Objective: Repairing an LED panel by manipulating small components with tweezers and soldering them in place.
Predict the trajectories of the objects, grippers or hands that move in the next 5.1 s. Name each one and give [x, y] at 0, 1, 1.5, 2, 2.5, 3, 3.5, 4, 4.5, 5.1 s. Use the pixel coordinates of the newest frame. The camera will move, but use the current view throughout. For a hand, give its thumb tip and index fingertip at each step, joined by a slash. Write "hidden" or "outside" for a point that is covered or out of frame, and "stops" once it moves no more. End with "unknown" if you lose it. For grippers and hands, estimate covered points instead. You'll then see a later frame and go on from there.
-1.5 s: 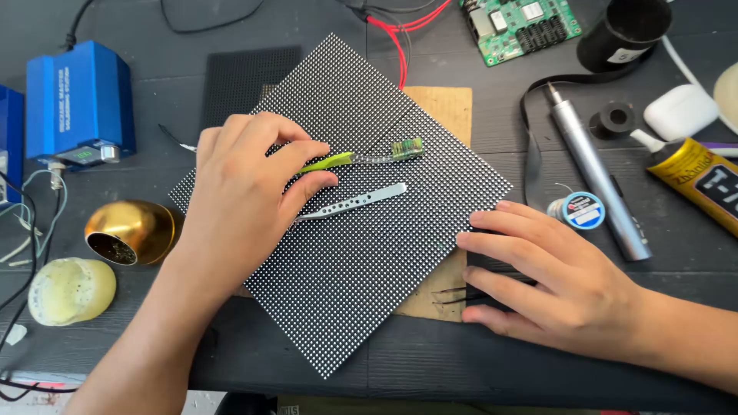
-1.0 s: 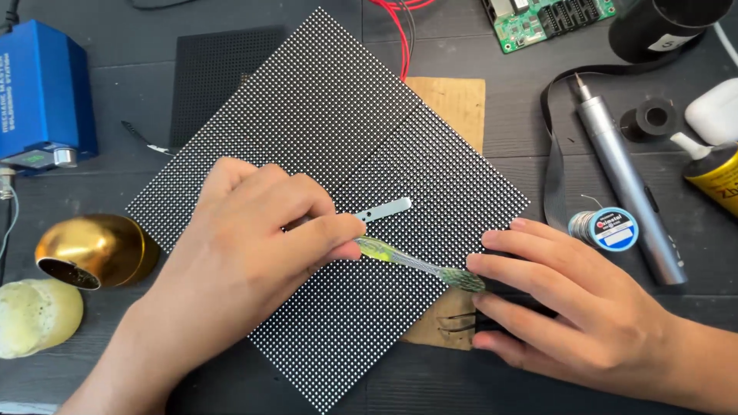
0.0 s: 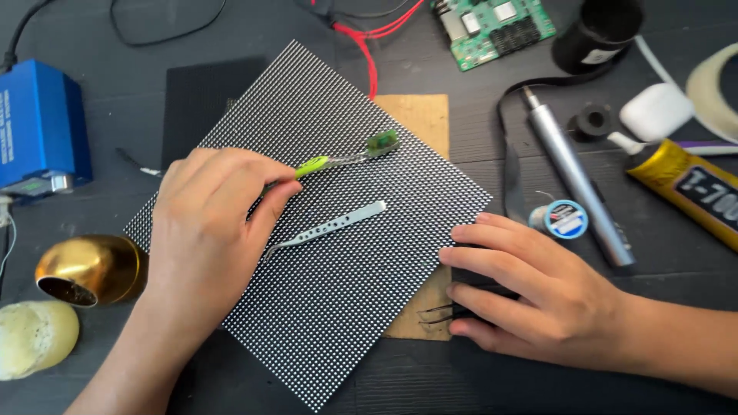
silver perforated tweezers: [329, 226] [314, 246] [144, 301] outside outside [375, 316] [375, 332] [373, 352] [404, 353] [414, 347]
round yellow flux tub: [32, 339] [32, 339] [32, 339] [22, 333] [407, 344] [497, 274] [477, 280] [472, 291] [468, 304] [463, 314]
left hand: [293, 181]/[288, 180] [306, 282]/[291, 267] [171, 371]/[182, 342] [27, 406]/outside outside [405, 343]/[418, 298] [391, 320]/[412, 302] [399, 328]/[415, 329] [422, 349]/[421, 317] [399, 316]/[414, 312]
right hand: [453, 329]/[455, 295] [454, 365]/[455, 320] [446, 364]/[441, 331] [438, 389]/[435, 351] [480, 374]/[479, 267] [470, 316]/[514, 237] [463, 313]/[494, 234] [469, 338]/[480, 247] [473, 356]/[472, 261] [471, 358]/[463, 268]

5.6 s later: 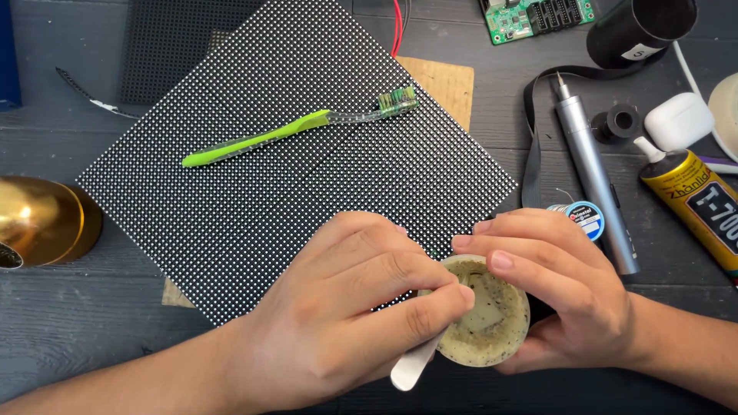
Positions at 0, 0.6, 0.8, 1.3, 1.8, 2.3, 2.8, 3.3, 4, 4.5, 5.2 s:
silver perforated tweezers: [436, 329] [432, 328] [434, 327] [433, 329] [367, 249] [373, 214] [400, 262] [403, 276] [401, 287] stops
round yellow flux tub: [475, 311] [475, 311] [475, 311] [474, 312] [517, 266] [577, 132] [536, 141] [527, 147] stops
left hand: [450, 318]/[461, 302] [440, 327]/[461, 301] [445, 328]/[459, 297] [443, 325]/[463, 300] [392, 253]/[400, 249] [384, 236]/[403, 235] [404, 270]/[413, 263] [410, 271]/[411, 271] [401, 285]/[404, 273] [425, 301]/[407, 285] [415, 289]/[400, 290]
right hand: [482, 356]/[499, 264] [480, 354]/[497, 266] [478, 353]/[495, 264] [478, 353]/[497, 265] [492, 312]/[569, 217] [547, 187]/[635, 81] [531, 193]/[572, 92] [532, 246]/[566, 210] outside/[483, 349] [470, 372]/[462, 298] [450, 362]/[454, 292]

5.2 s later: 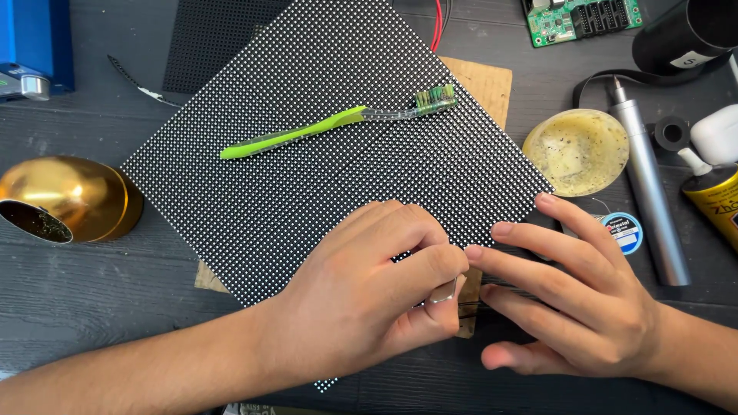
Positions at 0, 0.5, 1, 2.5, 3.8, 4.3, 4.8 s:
silver perforated tweezers: [443, 289] [444, 287] [441, 289] [451, 304] [434, 297] [430, 206] [396, 205]
left hand: [456, 288]/[443, 288] [452, 287]/[451, 280] [467, 286]/[450, 281] [471, 305]/[454, 290] [464, 278]/[455, 274] [452, 200]/[481, 177] [407, 197]/[389, 193]
right hand: [485, 364]/[490, 294] [489, 361]/[494, 294] [504, 359]/[498, 293] [489, 354]/[484, 291] [507, 347]/[507, 289] [522, 345]/[573, 335] [562, 348]/[566, 331]

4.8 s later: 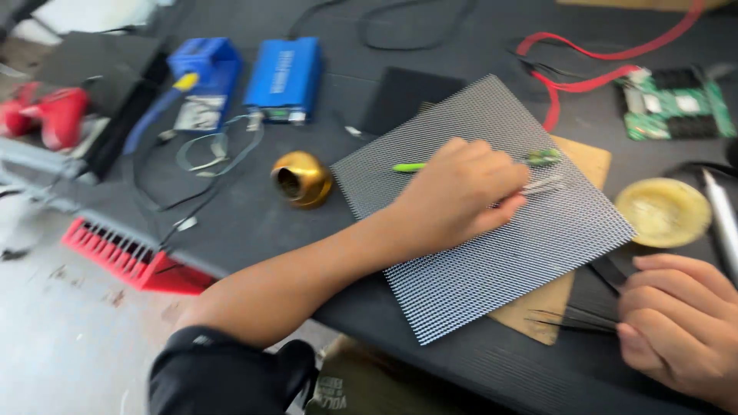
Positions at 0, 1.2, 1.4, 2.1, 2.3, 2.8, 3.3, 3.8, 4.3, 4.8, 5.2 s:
green toothbrush: [424, 166] [489, 163] [485, 163] [351, 65] [343, 91] [328, 145] [288, 176] stops
silver perforated tweezers: [517, 193] [524, 195] [514, 191] [374, 64] [323, 97] [334, 151] stops
square LED matrix panel: [475, 202] [475, 202] [475, 202] [475, 202] [475, 202] [475, 202] [473, 202] [481, 190] [475, 147] [470, 95] [443, 43]
black flat ribbon cable: [607, 254] [607, 254] [607, 254] [607, 254] [607, 254] [607, 254] [607, 254] [607, 254] [607, 254] [607, 254] [443, 136]
left hand: [520, 198]/[509, 193] [538, 215]/[540, 175] [525, 207]/[511, 190] [365, 75]/[354, 81] [302, 102]/[309, 113] [311, 151]/[307, 146] [453, 229]/[457, 176] [405, 163]/[449, 161] [371, 289]/[436, 178] [365, 178]/[394, 130] [345, 154]/[354, 145]
right hand: [623, 324]/[632, 329] [588, 335]/[591, 324] [577, 345]/[577, 326] [569, 354]/[562, 324] [575, 348]/[560, 320] [583, 342]/[564, 314] [609, 333]/[575, 302] [717, 318]/[645, 294] outside/[665, 231] [613, 149]/[565, 160] [443, 143]/[442, 132]

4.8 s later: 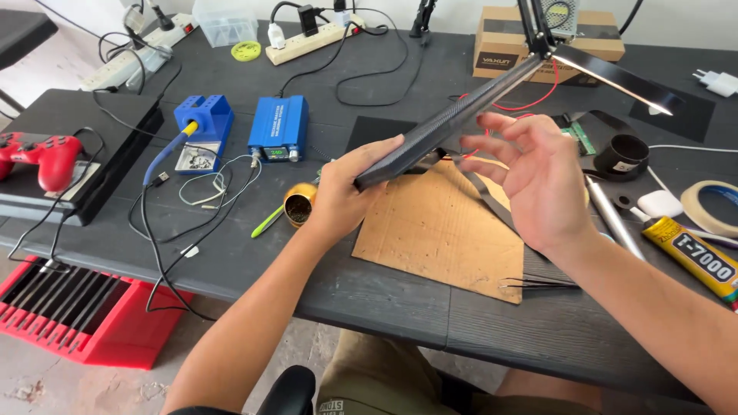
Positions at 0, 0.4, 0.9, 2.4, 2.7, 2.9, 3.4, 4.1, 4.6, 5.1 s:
square LED matrix panel: [438, 124] [420, 91] [394, 101] [424, 114] [438, 112] [459, 143] [453, 192] [438, 190] [429, 200] [433, 201]
blue solder wire spool: [600, 242] [600, 242] [600, 242] [600, 242] [600, 242] [600, 242] [600, 242] [602, 247] [572, 245] [526, 271]
black flat ribbon cable: [490, 198] [417, 157] [413, 159] [421, 175] [501, 219] [527, 238] [538, 236] stops
left hand: [376, 181]/[401, 141] [371, 157]/[376, 152] [357, 164]/[356, 177] [369, 179]/[371, 139] [371, 185]/[380, 145] [384, 194]/[406, 165] [414, 207]/[455, 203] [413, 226]/[461, 213] [392, 249]/[446, 222] [488, 245]/[497, 218]
right hand: [532, 132]/[510, 141] [427, 153]/[424, 148] [423, 150]/[428, 158] [418, 165]/[428, 160] [429, 169]/[438, 167] [458, 183]/[459, 176] [601, 299]/[580, 287] [615, 265]/[622, 236] [585, 243]/[573, 227] [548, 277]/[541, 244]

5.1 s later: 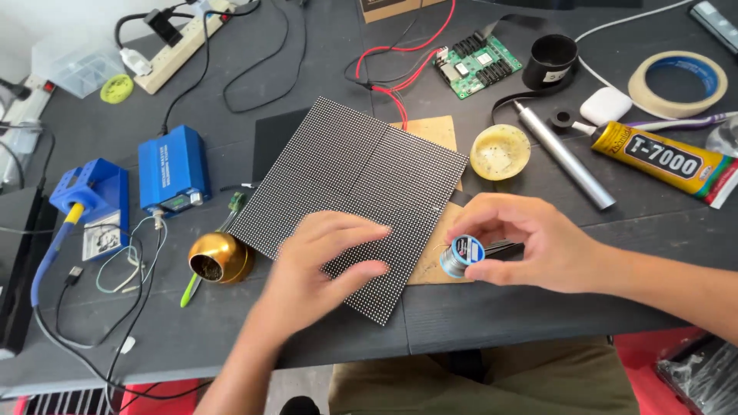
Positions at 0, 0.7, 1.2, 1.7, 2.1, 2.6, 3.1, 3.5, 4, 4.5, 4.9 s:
blue solder wire spool: [462, 255] [477, 260] [476, 223] [472, 227] [468, 246] [471, 277] [469, 267] [458, 265] [463, 268] stops
blue and yellow soldering iron: [62, 233] [62, 233] [62, 233] [16, 263] [260, 281] [341, 297] [325, 302] [82, 247] [144, 177] [149, 178] [153, 178]
left hand: [385, 270]/[387, 234] [432, 269]/[435, 277] [50, 285]/[89, 258] outside [224, 305]/[199, 314] [295, 305]/[291, 299] [283, 329]/[288, 312] [94, 263]/[92, 257] [190, 214]/[157, 212] stops
right hand: [471, 276]/[453, 238] [480, 275]/[460, 252] [481, 241]/[463, 213] [475, 245]/[459, 217] [466, 274]/[458, 237] [454, 296]/[460, 260] [451, 283]/[453, 250] [443, 286]/[442, 261] [452, 290]/[443, 268] [444, 288]/[441, 265] [444, 290]/[441, 267]

